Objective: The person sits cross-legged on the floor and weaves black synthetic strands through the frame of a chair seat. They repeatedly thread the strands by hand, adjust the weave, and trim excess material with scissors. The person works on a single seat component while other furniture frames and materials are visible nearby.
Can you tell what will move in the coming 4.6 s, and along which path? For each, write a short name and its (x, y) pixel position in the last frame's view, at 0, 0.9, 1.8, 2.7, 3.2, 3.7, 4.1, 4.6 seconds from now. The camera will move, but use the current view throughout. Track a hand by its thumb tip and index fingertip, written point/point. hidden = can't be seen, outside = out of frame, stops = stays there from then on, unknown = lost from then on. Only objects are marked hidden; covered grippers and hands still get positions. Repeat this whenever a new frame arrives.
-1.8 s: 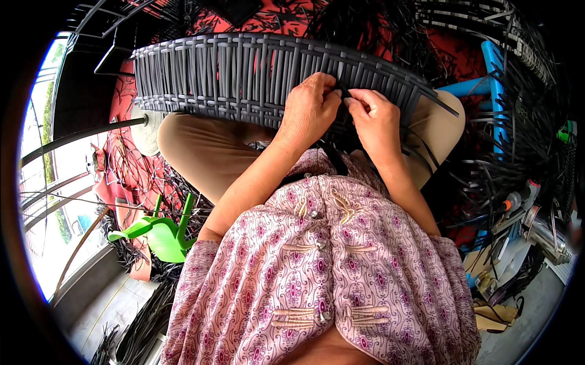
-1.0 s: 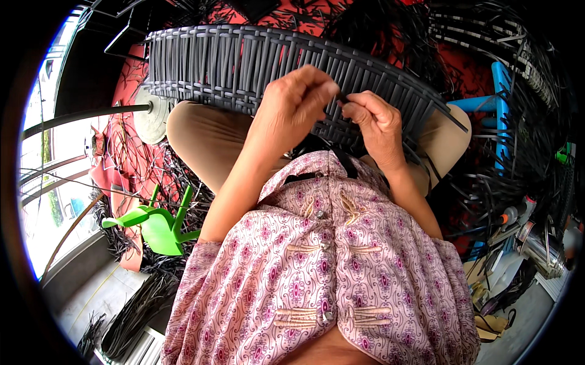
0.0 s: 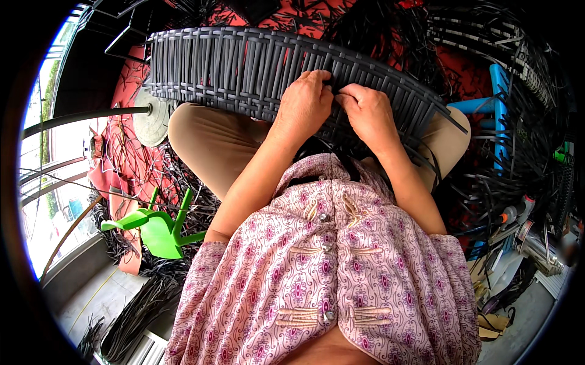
black synthetic weaving strand: (334, 89) (322, 81) (317, 81) (278, 77) (297, 74) stops
curved black woven chair seat panel: (298, 75) (289, 74) (290, 74) (275, 76) (283, 75) stops
left hand: (326, 86)/(325, 78) (307, 81)/(300, 75) (309, 79)/(307, 72) (264, 77)/(264, 76) (286, 73)/(280, 70) (289, 77)/(281, 73) (287, 74)/(280, 70) (281, 72)/(281, 67)
right hand: (341, 94)/(342, 96) (332, 86)/(331, 85) (325, 84)/(329, 87) (290, 84)/(290, 82) (305, 76)/(305, 79) stops

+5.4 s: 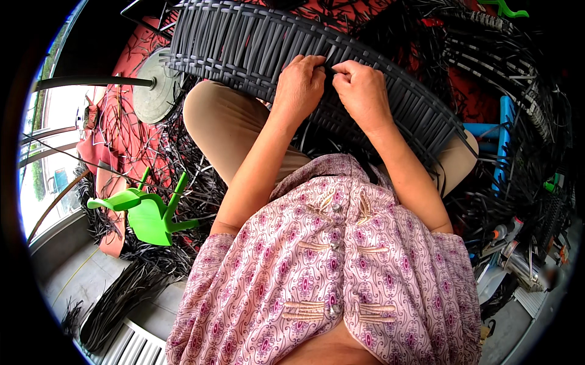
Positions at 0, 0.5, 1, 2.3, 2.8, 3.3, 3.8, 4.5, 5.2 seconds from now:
black synthetic weaving strand: (329, 68) (327, 68) (316, 66) (317, 57) (315, 58) (311, 59) (294, 59) (284, 46) (283, 47)
curved black woven chair seat panel: (319, 72) (317, 72) (313, 70) (312, 68) (309, 69) (305, 66) (298, 65) stops
left hand: (320, 68)/(320, 58) (320, 70)/(319, 64) (296, 62)/(295, 61) (305, 59)/(299, 59) (307, 63)/(296, 55) (308, 65)/(304, 52) (277, 53)/(274, 54) (277, 50)/(272, 43) (273, 49)/(274, 43)
right hand: (339, 74)/(336, 70) (332, 70)/(334, 69) (328, 84)/(338, 62) (324, 59)/(326, 61) (324, 60)/(326, 64) (315, 60)/(319, 63) (298, 75)/(309, 61) (284, 54)/(286, 52) (287, 54)/(292, 50)

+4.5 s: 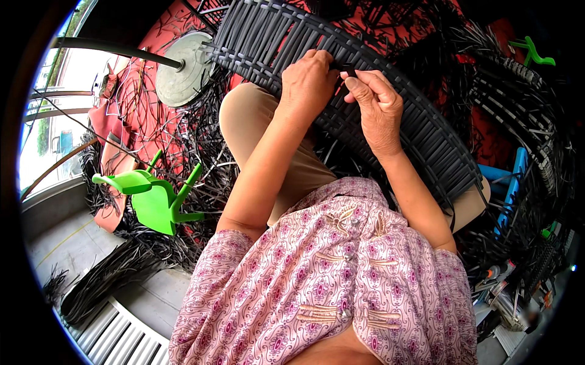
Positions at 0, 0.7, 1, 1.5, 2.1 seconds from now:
black synthetic weaving strand: (343, 68) (337, 66) (333, 66) (299, 61) (317, 53)
left hand: (331, 68)/(327, 59) (327, 65)/(327, 58) (328, 67)/(328, 64) (276, 52)/(277, 53) (309, 55)/(301, 48)
right hand: (347, 79)/(347, 76) (341, 74)/(345, 71) (336, 71)/(340, 69) (303, 70)/(309, 50) (325, 56)/(324, 61)

